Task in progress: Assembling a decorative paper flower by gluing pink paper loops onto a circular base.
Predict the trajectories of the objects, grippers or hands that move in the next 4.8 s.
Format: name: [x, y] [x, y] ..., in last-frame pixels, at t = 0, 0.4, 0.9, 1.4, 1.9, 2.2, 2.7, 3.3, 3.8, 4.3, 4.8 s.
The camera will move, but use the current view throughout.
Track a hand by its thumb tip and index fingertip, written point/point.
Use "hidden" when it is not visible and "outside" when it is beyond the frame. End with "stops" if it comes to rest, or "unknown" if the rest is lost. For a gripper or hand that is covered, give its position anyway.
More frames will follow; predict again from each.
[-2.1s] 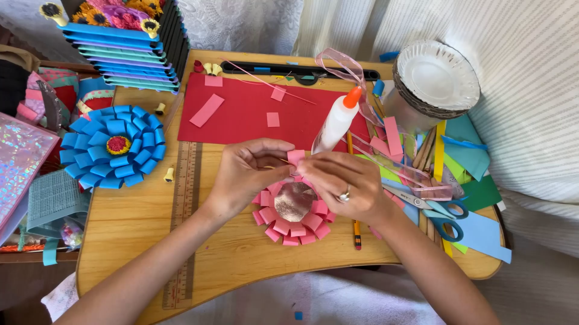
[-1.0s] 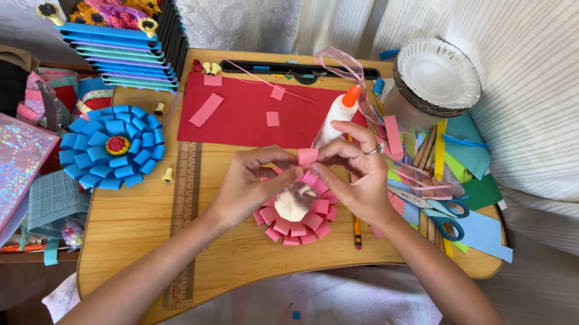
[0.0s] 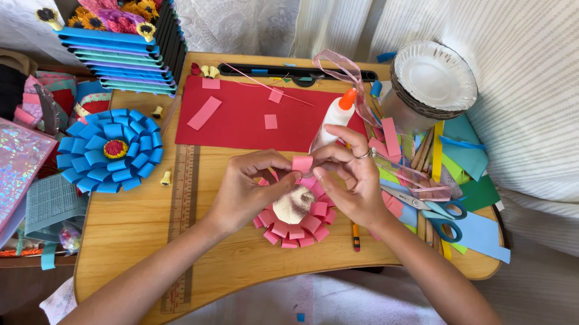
small pink paper loop: [302, 164] [304, 167] [314, 198] [313, 186] [311, 169] [326, 154] [324, 154] [305, 166] [287, 151] [299, 164] [300, 163]
left hand: [299, 177]/[298, 177] [299, 177]/[300, 181] [301, 191]/[306, 198] [299, 183]/[305, 190] [301, 176]/[304, 180] [306, 182]/[310, 167] [285, 156]/[300, 152] [307, 179]/[304, 176] [289, 165]/[288, 167] [301, 176]/[300, 176] [301, 177]/[300, 173]
right hand: [316, 172]/[329, 125] [307, 176]/[331, 124] [316, 196]/[365, 180] [307, 187]/[351, 168] [310, 178]/[347, 139] [321, 165]/[358, 122] [322, 166]/[358, 124] [305, 178]/[333, 139] [308, 176]/[333, 140] [308, 176]/[328, 136] [306, 177]/[330, 134]

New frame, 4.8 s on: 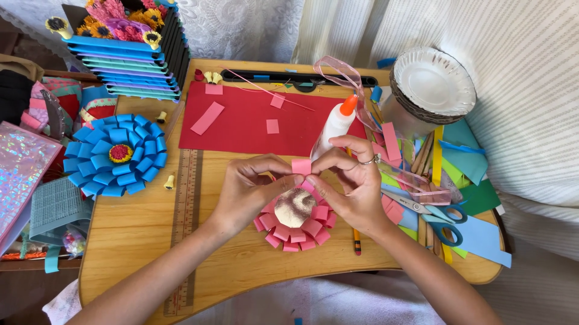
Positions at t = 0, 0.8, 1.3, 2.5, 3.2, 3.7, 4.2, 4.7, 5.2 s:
small pink paper loop: [301, 167] [300, 173] [328, 241] [331, 233] [322, 228] [327, 228] [325, 226] [309, 191] [320, 206]
left hand: [302, 180]/[302, 177] [299, 177]/[303, 176] [323, 233]/[323, 230] [322, 227]/[322, 232] [315, 220]/[319, 224] [319, 223]/[323, 225] [319, 222]/[322, 227] [311, 206]/[316, 191] [317, 215]/[326, 207]
right hand: [307, 180]/[331, 139] [351, 156]/[400, 116] [389, 280]/[416, 266] [346, 234]/[357, 212] [325, 231]/[348, 210] [346, 232]/[356, 208] [332, 228]/[353, 204] [326, 221]/[354, 198] [328, 214]/[359, 197]

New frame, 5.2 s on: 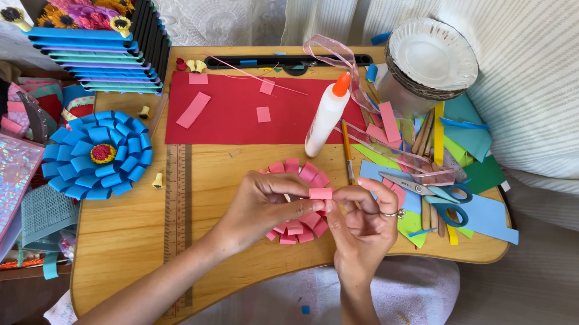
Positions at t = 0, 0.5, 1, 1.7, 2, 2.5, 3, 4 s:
small pink paper loop: [320, 194] [331, 190] [328, 197] [314, 225] [313, 220] [311, 218] [309, 215] [308, 211]
left hand: [317, 204]/[326, 195] [322, 209]/[325, 202] [317, 206]/[321, 205] [316, 214]/[318, 223] [315, 207]/[317, 219] [314, 205]/[315, 218] [311, 201]/[315, 214] [308, 199]/[317, 207]
right hand: [329, 203]/[361, 182] [337, 198]/[361, 176] [332, 209]/[357, 185] [326, 225]/[341, 240] [339, 230]/[330, 213] [350, 226]/[324, 204] [358, 218]/[322, 208] [347, 214]/[315, 199]

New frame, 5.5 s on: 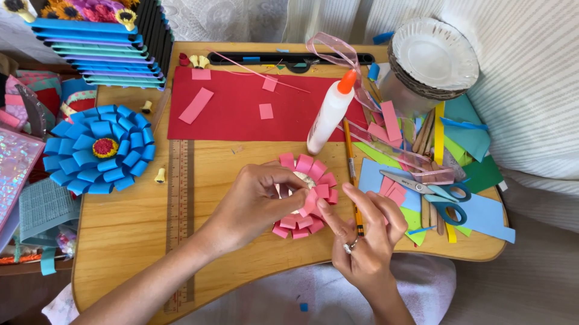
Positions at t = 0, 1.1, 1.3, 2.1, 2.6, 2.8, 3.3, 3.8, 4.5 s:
small pink paper loop: [308, 203] [305, 186] [307, 190] [305, 192] [305, 194] [303, 191] [305, 193] [305, 190] [309, 202]
white glue bottle with orange cap: [330, 114] [416, 116] [409, 128] [398, 134] [401, 138] [403, 145] [409, 148] [343, 88] [328, 93]
left hand: [308, 193]/[312, 203] [299, 177]/[307, 186] [301, 180]/[310, 189] [302, 182]/[308, 191] [302, 183]/[310, 193] [297, 181]/[308, 188] [302, 183]/[311, 191] [300, 181]/[308, 191] [304, 193]/[310, 206]
right hand: [359, 212]/[321, 202] [392, 109]/[387, 119] [378, 140]/[367, 131] [372, 146]/[363, 141] [367, 156]/[364, 145] [367, 164]/[363, 153] [375, 165]/[368, 154] [332, 103]/[349, 62] [373, 178]/[357, 157]

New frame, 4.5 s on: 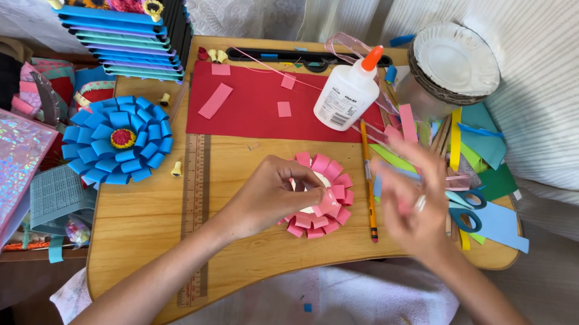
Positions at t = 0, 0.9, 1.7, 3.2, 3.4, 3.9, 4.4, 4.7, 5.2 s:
small pink paper loop: [325, 203] [324, 205] [323, 195] [335, 161] [334, 173] [336, 176] [325, 169] [323, 160] [315, 158]
pink paper flower with foil base: [311, 195] [311, 195] [311, 195] [310, 195] [313, 209] [310, 204] [317, 192] [318, 185] [311, 183]
left hand: [319, 194]/[326, 208] [328, 194]/[328, 209] [321, 184]/[325, 194] [289, 189]/[273, 175] [297, 199]/[291, 178] [307, 178]/[307, 157] [305, 184]/[315, 145] [315, 180]/[317, 149] [311, 164]/[311, 146]
right hand: [390, 182]/[376, 159] [367, 202]/[334, 192] [386, 209]/[360, 198] [339, 172]/[356, 151] [336, 180]/[352, 156] [339, 183]/[362, 165] [330, 176]/[349, 158] [330, 165]/[348, 153] [326, 160]/[341, 146]

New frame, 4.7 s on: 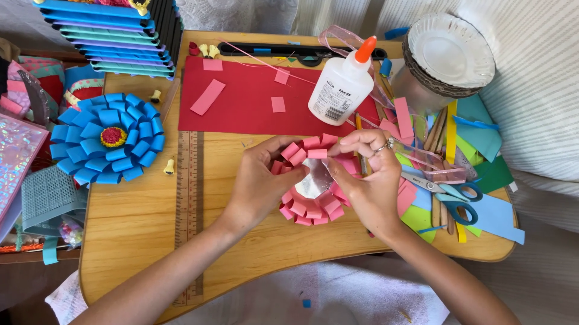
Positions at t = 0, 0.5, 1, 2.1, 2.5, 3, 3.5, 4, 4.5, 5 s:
small pink paper loop: [318, 154] [309, 152] [313, 153] [319, 158] [323, 157] [322, 155] [318, 152] [319, 153] [305, 146] [305, 150]
pink paper flower with foil base: [313, 180] [305, 177] [307, 181] [310, 179] [312, 180] [312, 180] [311, 179] [312, 180] [302, 176] [303, 179]
left hand: [309, 174]/[311, 143] [306, 158]/[305, 140] [309, 161]/[310, 142] [311, 159]/[314, 141] [314, 164]/[318, 142] [311, 160]/[316, 139] [309, 158]/[312, 139] [310, 159]/[314, 140] [297, 159]/[305, 147] [293, 163]/[287, 168]
right hand: [324, 159]/[342, 147] [321, 153]/[335, 139] [316, 150]/[317, 141] [315, 170]/[336, 109] [320, 169]/[331, 115] [319, 169]/[331, 112] [321, 165]/[330, 111] [321, 164]/[330, 118] [307, 153]/[311, 109] [309, 160]/[313, 117]

